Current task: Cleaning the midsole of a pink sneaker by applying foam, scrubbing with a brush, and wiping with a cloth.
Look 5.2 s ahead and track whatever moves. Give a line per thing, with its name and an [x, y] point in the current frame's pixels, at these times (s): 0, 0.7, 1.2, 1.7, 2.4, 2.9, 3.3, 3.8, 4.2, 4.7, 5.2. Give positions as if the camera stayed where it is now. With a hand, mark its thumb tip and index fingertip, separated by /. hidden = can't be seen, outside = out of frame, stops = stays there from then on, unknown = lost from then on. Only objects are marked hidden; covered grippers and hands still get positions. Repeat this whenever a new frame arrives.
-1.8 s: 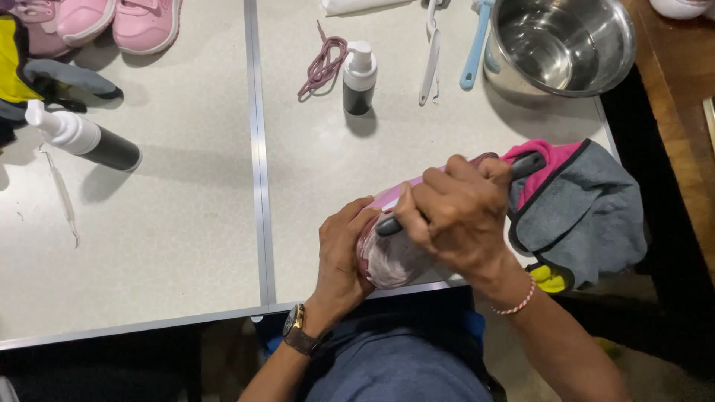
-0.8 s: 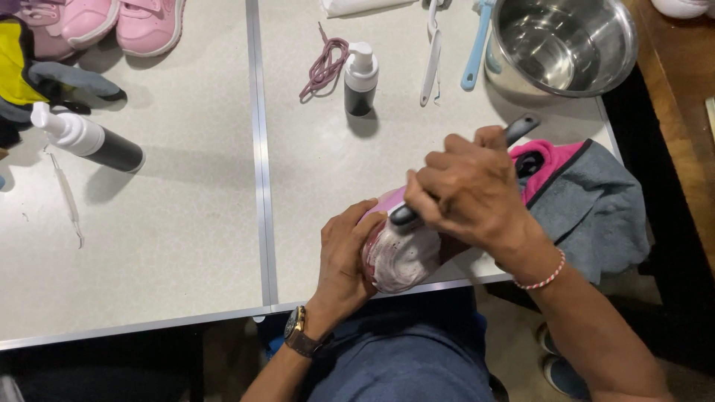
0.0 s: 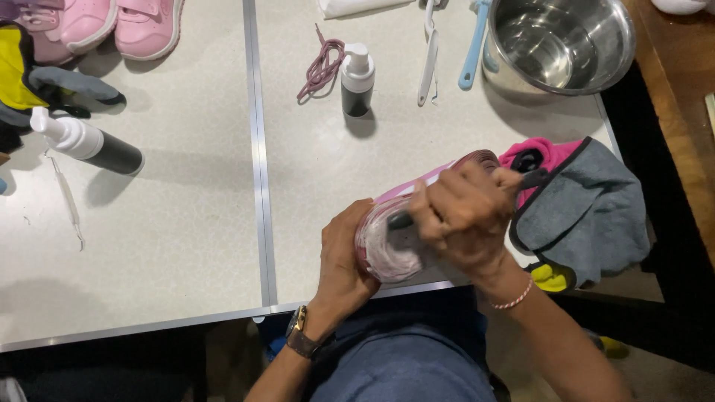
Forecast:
pink sneaker with maroon sole: [425, 218] [430, 207] [432, 212] [430, 215] [436, 207] [434, 207] [433, 201] [434, 202] [436, 200] [443, 201] [440, 210]
black scrubbing brush: [467, 199] [431, 222] [440, 153] [447, 141] [449, 182] [446, 187] [445, 200] [456, 207] [453, 214] [430, 185] [410, 146]
left hand: [390, 255]/[376, 205] [384, 242]/[376, 202] [383, 241]/[383, 202] [396, 239]/[387, 212] [389, 243]/[379, 186] [399, 244]/[380, 207] [399, 233]/[374, 198] [394, 237]/[375, 204] [395, 239]/[378, 203] [393, 240]/[385, 217] [378, 241]/[380, 203]
right hand: [416, 179]/[436, 209] [369, 229]/[393, 248] [366, 153]/[404, 191] [368, 156]/[418, 183] [375, 192]/[415, 215] [391, 184]/[419, 210] [384, 198]/[412, 221] [397, 202]/[423, 228] [393, 209]/[415, 232] [373, 203]/[395, 218] [365, 184]/[405, 197]

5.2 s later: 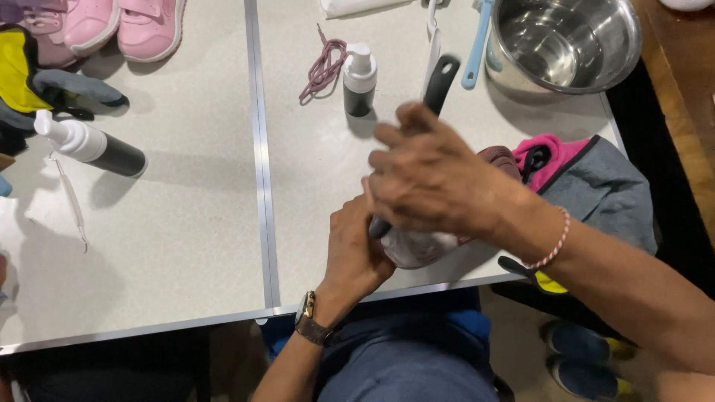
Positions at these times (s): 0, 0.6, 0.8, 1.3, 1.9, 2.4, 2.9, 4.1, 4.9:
pink sneaker with maroon sole: [445, 210] [445, 210] [448, 197] [442, 207] [442, 201] [441, 202] [442, 200] [442, 197] [424, 240]
black scrubbing brush: [414, 146] [407, 141] [389, 194] [456, 159] [469, 204] [500, 214] [501, 233] [488, 245] [505, 121]
left hand: [383, 242]/[384, 203] [390, 241]/[368, 175] [384, 247]/[373, 197] [395, 234]/[392, 196] [400, 232]/[386, 204] [405, 233]/[390, 204] [410, 242]/[384, 203] [412, 245]/[385, 213] [384, 276]/[366, 219]
right hand: [369, 185]/[409, 197] [372, 188]/[401, 184] [359, 222]/[377, 230] [395, 159]/[427, 189] [408, 204]/[437, 231] [446, 204]/[468, 237] [449, 215]/[463, 243] [434, 219]/[446, 255] [484, 101]/[486, 130]

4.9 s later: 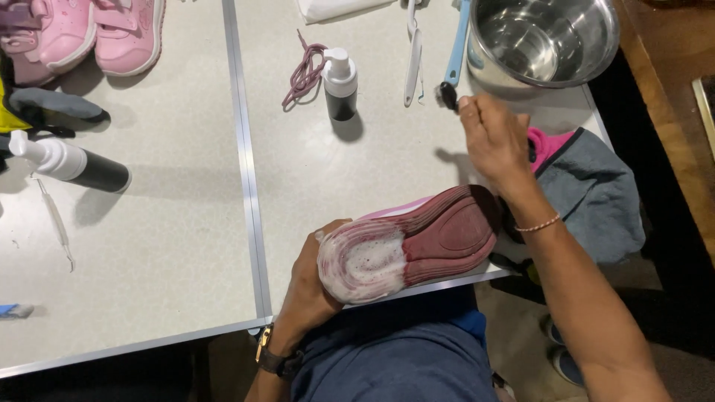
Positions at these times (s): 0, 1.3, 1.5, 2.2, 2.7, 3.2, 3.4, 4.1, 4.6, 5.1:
pink sneaker with maroon sole: [409, 243] [415, 239] [416, 239] [416, 238] [417, 239] [418, 239] [415, 239] [408, 246] [422, 234] [426, 229]
black scrubbing brush: [483, 121] [561, 51] [557, 54] [534, 63] stops
grey and yellow microfiber cloth: [581, 199] [581, 199] [581, 199] [581, 199] [584, 210] [546, 216] [521, 220] [418, 226] [417, 222] [400, 248]
left hand: [370, 281]/[349, 224] [378, 275]/[351, 218] [379, 277]/[350, 218] [375, 274]/[351, 218] [379, 277]/[354, 218] [371, 270]/[360, 219] [378, 267]/[363, 214] [368, 238]/[357, 198] [373, 257]/[360, 215] [365, 272]/[351, 231]
right hand: [464, 100]/[468, 129] [547, 58]/[549, 47] [540, 59]/[544, 49] [605, 99]/[612, 96] [632, 195]/[633, 188] unknown

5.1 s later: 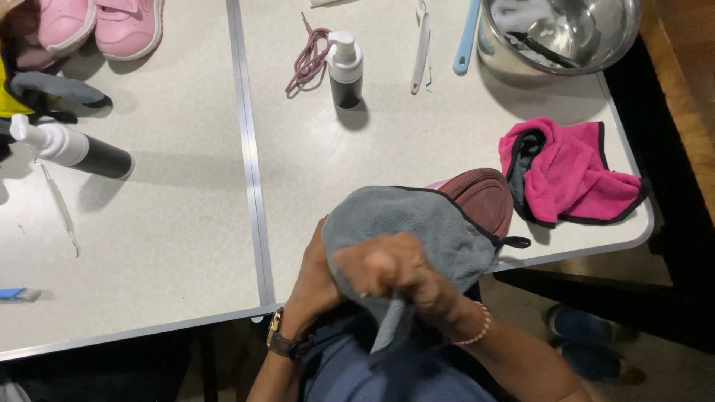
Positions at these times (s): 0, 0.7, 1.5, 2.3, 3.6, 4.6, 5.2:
grey and yellow microfiber cloth: [404, 243] [401, 239] [395, 236] [387, 239] [442, 231] [450, 239] [459, 237]
left hand: [368, 267]/[354, 225] [373, 264]/[360, 221] [374, 261]/[363, 221] [367, 256]/[363, 233] [379, 260]/[367, 207] stops
right hand: [371, 261]/[397, 287] [368, 262]/[360, 256] [377, 232]/[376, 212] [319, 273]/[326, 268] [440, 231]/[429, 221] [417, 233]/[418, 222] [416, 237]/[414, 225]

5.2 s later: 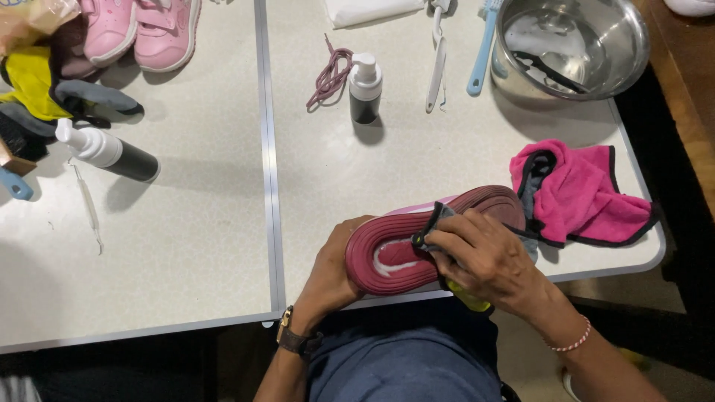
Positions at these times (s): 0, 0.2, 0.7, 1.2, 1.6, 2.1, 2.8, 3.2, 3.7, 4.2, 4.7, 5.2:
grey and yellow microfiber cloth: [469, 248] [470, 248] [462, 247] [460, 244] [459, 246] [451, 248] [446, 253] [445, 254] [449, 263] [475, 260] [455, 255] [449, 249]
right hand: [427, 247]/[425, 236] [423, 241]/[418, 235] [402, 241]/[389, 233] [390, 241]/[378, 238] [382, 247]/[380, 250] [391, 280]/[376, 247] [386, 260]/[386, 248] [382, 270]/[378, 265] [389, 284]/[402, 282] [427, 274]/[440, 274] [385, 280]/[405, 272] [379, 256]/[379, 243]

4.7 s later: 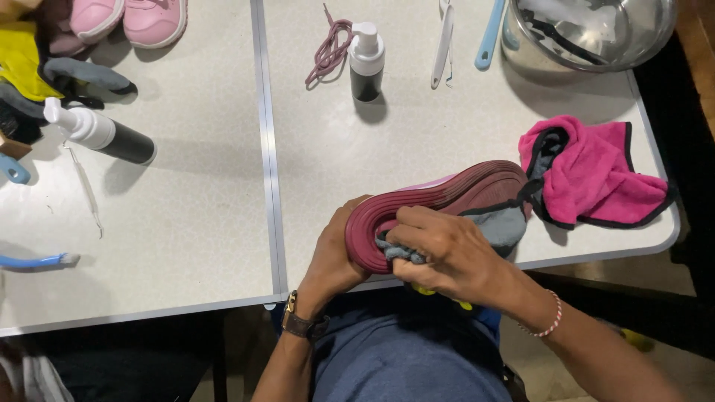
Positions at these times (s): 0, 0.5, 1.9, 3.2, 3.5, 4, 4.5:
grey and yellow microfiber cloth: [458, 237] [452, 230] [458, 220] [527, 212] [501, 206] [456, 208] [454, 226]
right hand: [385, 263]/[406, 255] [378, 238]/[379, 225] [382, 254]/[386, 255] [445, 252]/[456, 246] [423, 242]/[432, 245] [376, 262]/[380, 241] [376, 278]/[359, 250]

